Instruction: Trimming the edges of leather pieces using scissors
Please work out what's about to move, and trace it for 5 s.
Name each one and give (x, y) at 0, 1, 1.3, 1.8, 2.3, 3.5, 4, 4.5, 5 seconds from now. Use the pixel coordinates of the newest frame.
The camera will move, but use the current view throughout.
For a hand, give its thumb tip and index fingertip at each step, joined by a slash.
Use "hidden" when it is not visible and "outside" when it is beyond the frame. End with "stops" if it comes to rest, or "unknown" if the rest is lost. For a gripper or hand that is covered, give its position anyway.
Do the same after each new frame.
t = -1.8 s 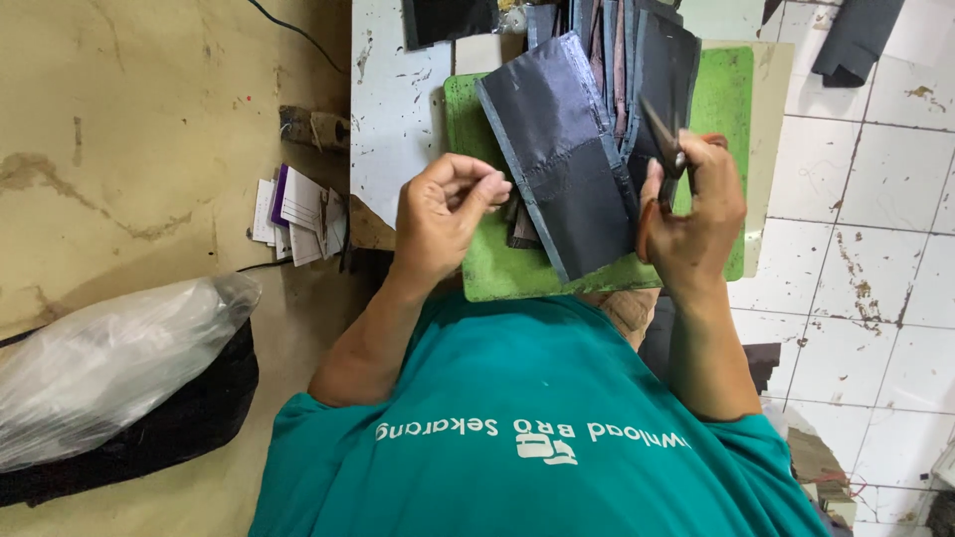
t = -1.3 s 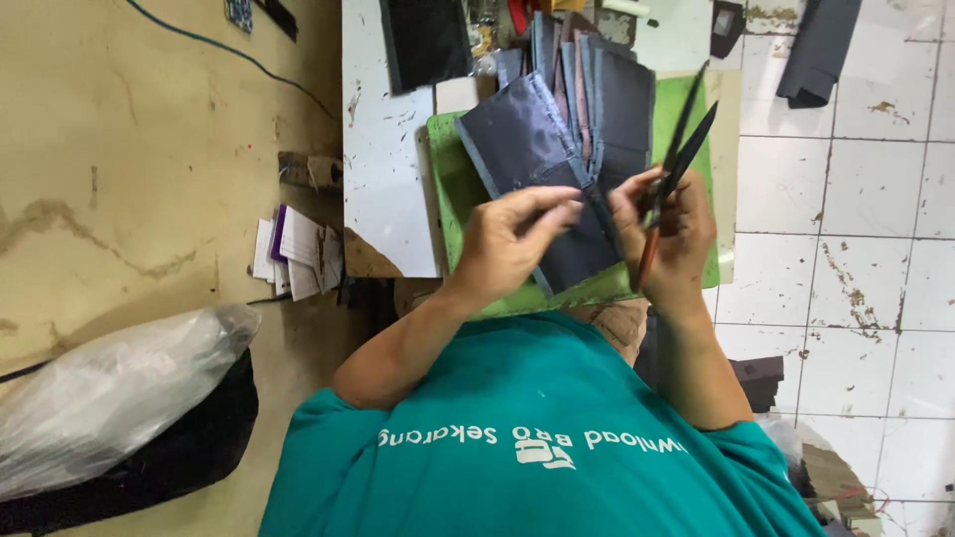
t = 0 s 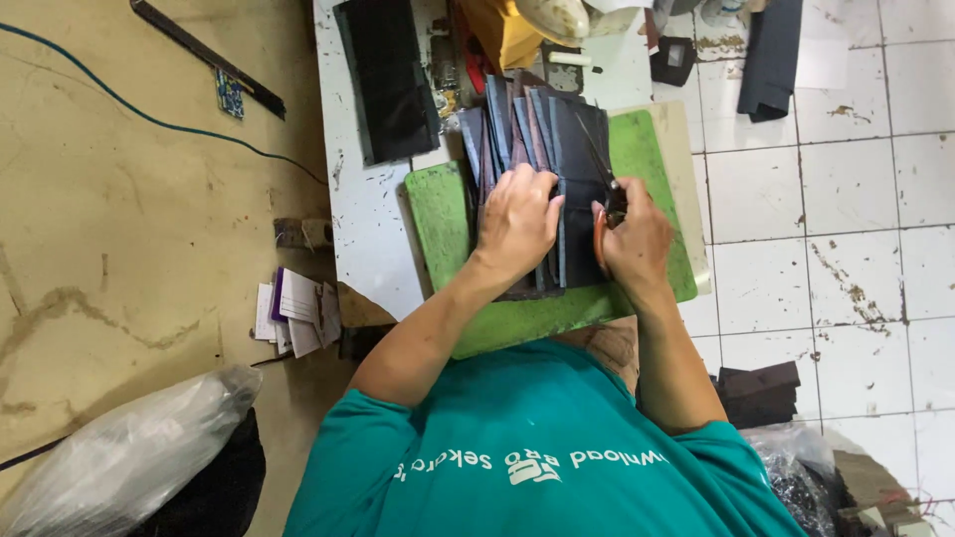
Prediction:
orange-handled scissors: (613, 198) (599, 207) (573, 237) (526, 241) (514, 251) (534, 322) (528, 323) (537, 332) (530, 322)
dark leather piece with blue edges: (582, 191) (535, 195) (528, 199) (506, 200) (506, 199) (519, 201) stops
left hand: (560, 201)/(554, 184) (508, 234)/(506, 220) (503, 241)/(500, 229) (504, 259)/(501, 239) (508, 253)/(511, 241) (485, 240)/(492, 241) stops
right hand: (595, 204)/(614, 186) (567, 214)/(587, 195) (540, 239)/(558, 218) (498, 247)/(519, 228) (505, 253)/(509, 238) (550, 307)/(513, 330) (539, 311)/(506, 331) (555, 317)/(518, 346) (546, 310)/(512, 330)

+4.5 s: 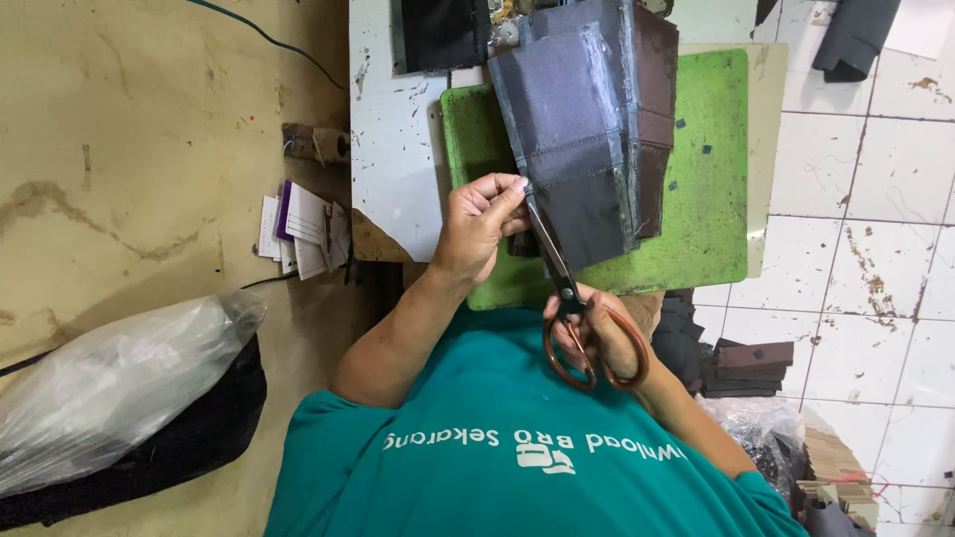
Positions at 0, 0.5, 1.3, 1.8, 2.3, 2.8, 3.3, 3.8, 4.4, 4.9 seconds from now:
orange-handled scissors: (570, 298) (564, 286) (562, 285) (543, 198) (696, 166) (565, 180) (547, 189) (564, 284) (555, 283) (552, 277)
dark leather piece with blue edges: (570, 145) (572, 151) (571, 150) (565, 142) (570, 156) (579, 143) (565, 151) (561, 161) stops
left hand: (523, 184)/(531, 186) (524, 188)/(533, 191) (532, 191)/(536, 194) (531, 176)/(534, 180) (524, 178)/(524, 169) (541, 203)/(545, 185) (535, 194)/(541, 189) (518, 187)/(520, 182) (521, 192)/(526, 189) (519, 195)/(528, 192)
right hand: (595, 287)/(544, 309) (586, 277)/(540, 290) (578, 280)/(541, 298) (550, 204)/(543, 178) (678, 173)/(691, 152) (532, 186)/(557, 160) (541, 198)/(544, 174) (587, 278)/(537, 291) (580, 275)/(529, 291) (579, 262)/(529, 284)

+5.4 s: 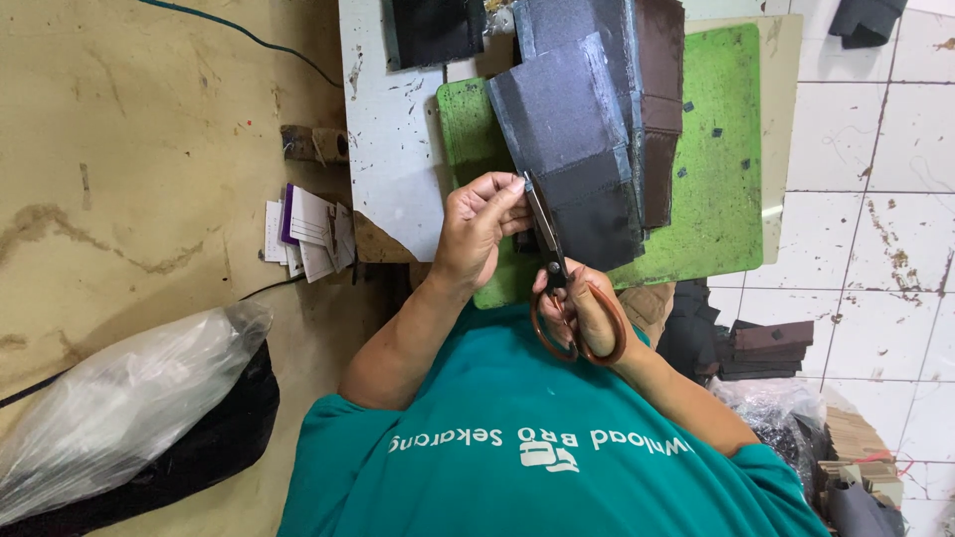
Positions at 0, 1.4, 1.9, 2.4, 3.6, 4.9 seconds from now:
orange-handled scissors: (557, 272) (559, 111) (743, 104) (669, 136) (574, 188) (558, 274)
dark leather piece with blue edges: (569, 157) (572, 162) outside (426, 34) stops
dark leather piece with blue edges: (579, 22) (579, 22) (579, 22) (595, 130) (567, 143) (575, 136)
left hand: (521, 184)/(530, 185) (546, 189)/(539, 180) outside (541, 148)/(543, 148) (544, 189)/(549, 194) (523, 181)/(532, 182)
right hand: (577, 261)/(535, 284) (567, 136)/(557, 98) (723, 122)/(745, 91) (647, 140)/(661, 125) (558, 190)/(564, 177) (585, 269)/(533, 280)

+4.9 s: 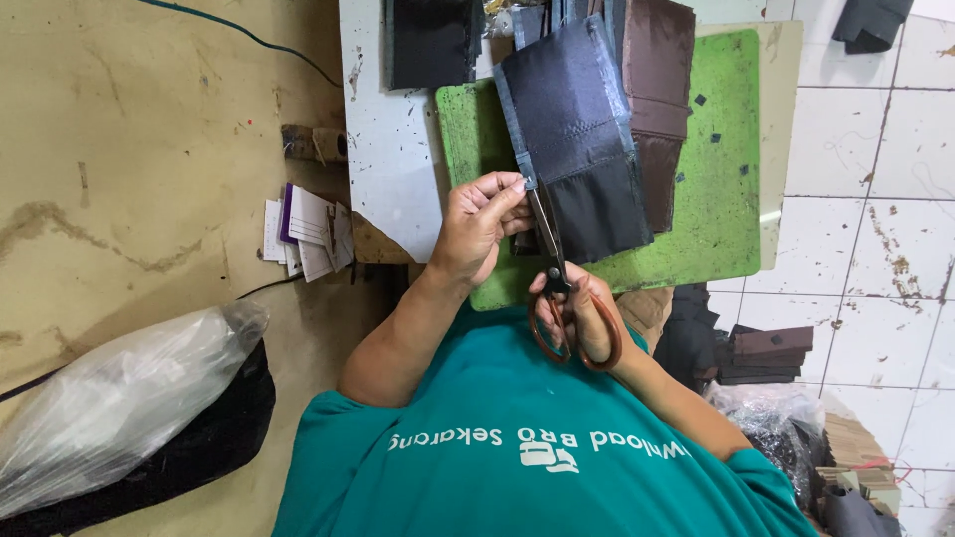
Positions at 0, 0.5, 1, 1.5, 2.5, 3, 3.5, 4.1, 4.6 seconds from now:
orange-handled scissors: (557, 277) (557, 277) (565, 277) (637, 258) (557, 153) (539, 168) (571, 280) (554, 267) (559, 269)
left hand: (523, 184)/(532, 185) (522, 184)/(531, 185) (532, 183)/(539, 187) (514, 172)/(529, 174) (536, 187)/(542, 167) (534, 176)/(537, 175) (518, 175)/(523, 173) (521, 182)/(530, 176) (524, 183)/(532, 181)
right hand: (584, 273)/(532, 283) (577, 269)/(531, 280) (591, 273)/(540, 287) (634, 263)/(603, 263) (538, 176)/(551, 136) (545, 184)/(531, 152) (601, 266)/(544, 289) (579, 256)/(532, 276) (573, 259)/(539, 283)

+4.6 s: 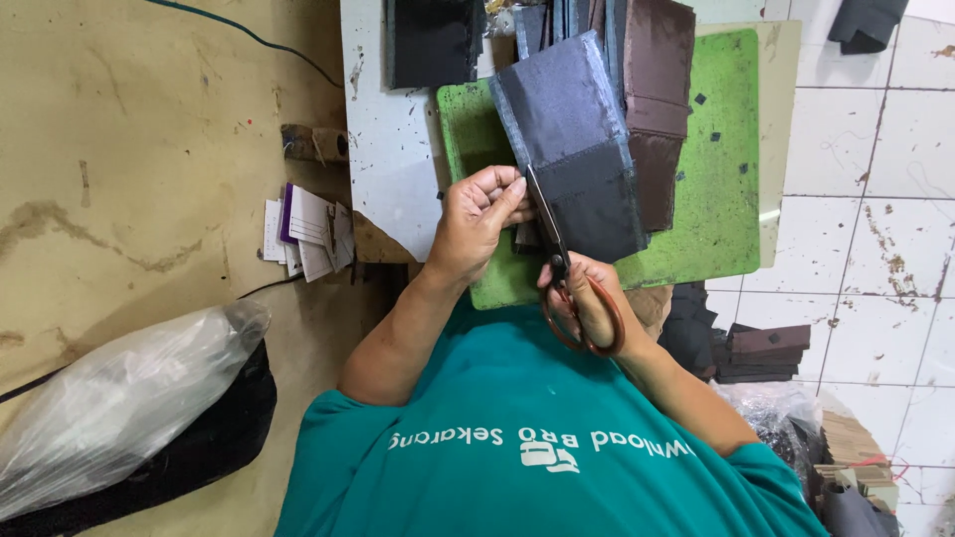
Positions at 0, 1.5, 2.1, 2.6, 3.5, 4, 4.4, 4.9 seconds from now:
orange-handled scissors: (561, 265) (630, 236) (698, 164) (685, 136) (584, 170) (583, 173) (592, 176) (567, 179)
dark leather piece with blue edges: (571, 152) outside outside stops
mauve-brown leather piece: (657, 112) (657, 112) (657, 112) (656, 110) (580, 135) (580, 144) (573, 138) (573, 135)
left hand: (526, 180)/(534, 179) (492, 65)/outside (638, 151)/(626, 119) (644, 144)/(628, 127) (555, 177)/(553, 164) (549, 192)/(551, 168) (552, 188)/(551, 169) (552, 194)/(555, 178)
right hand: (575, 256)/(540, 281) (652, 238)/(603, 243) (667, 155)/(698, 145) (654, 145)/(689, 118) (554, 189)/(580, 151) (568, 195)/(577, 149) (557, 190)/(577, 173) (558, 185)/(566, 165)

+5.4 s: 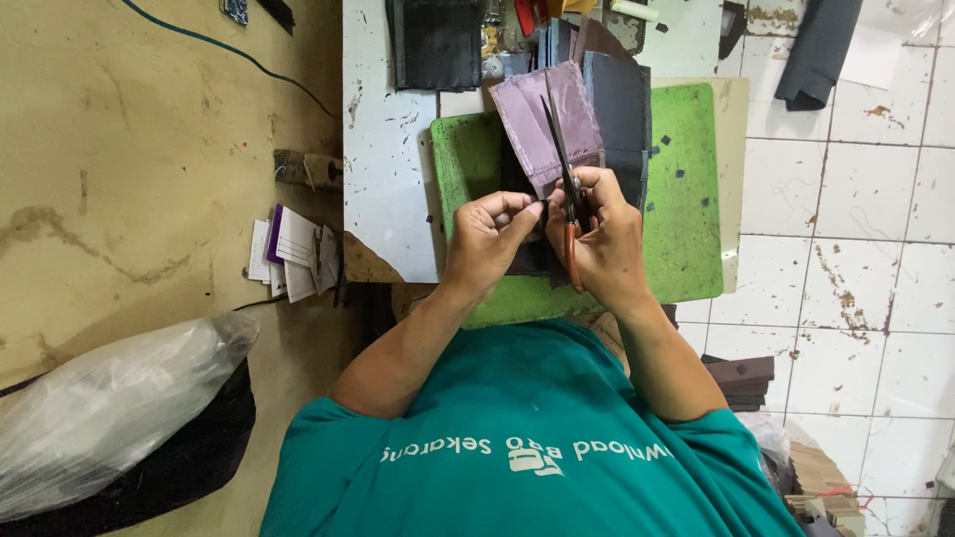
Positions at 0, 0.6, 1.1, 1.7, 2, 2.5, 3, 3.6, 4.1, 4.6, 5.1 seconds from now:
orange-handled scissors: (571, 201) (573, 197) (556, 202) (591, 246) (560, 295) (551, 289) (549, 291) (544, 287) (572, 296) (609, 259) (555, 294)
left hand: (538, 210)/(539, 205) (540, 198)/(546, 202) (538, 196)/(546, 200) (519, 194)/(525, 195) (518, 194)/(524, 195) (518, 196)/(523, 198) (517, 199)/(522, 200) (526, 200)/(528, 203) (506, 189)/(521, 200) (517, 194)/(518, 190) (523, 198)/(520, 188)
right hand: (554, 202)/(560, 185) (555, 204)/(560, 183) (541, 205)/(554, 183) (573, 253)/(564, 253) (591, 286)/(537, 305) (574, 281)/(527, 297) (573, 284)/(526, 296) (564, 286)/(519, 299) (597, 295)/(547, 307) (574, 260)/(578, 253) (586, 289)/(528, 289)

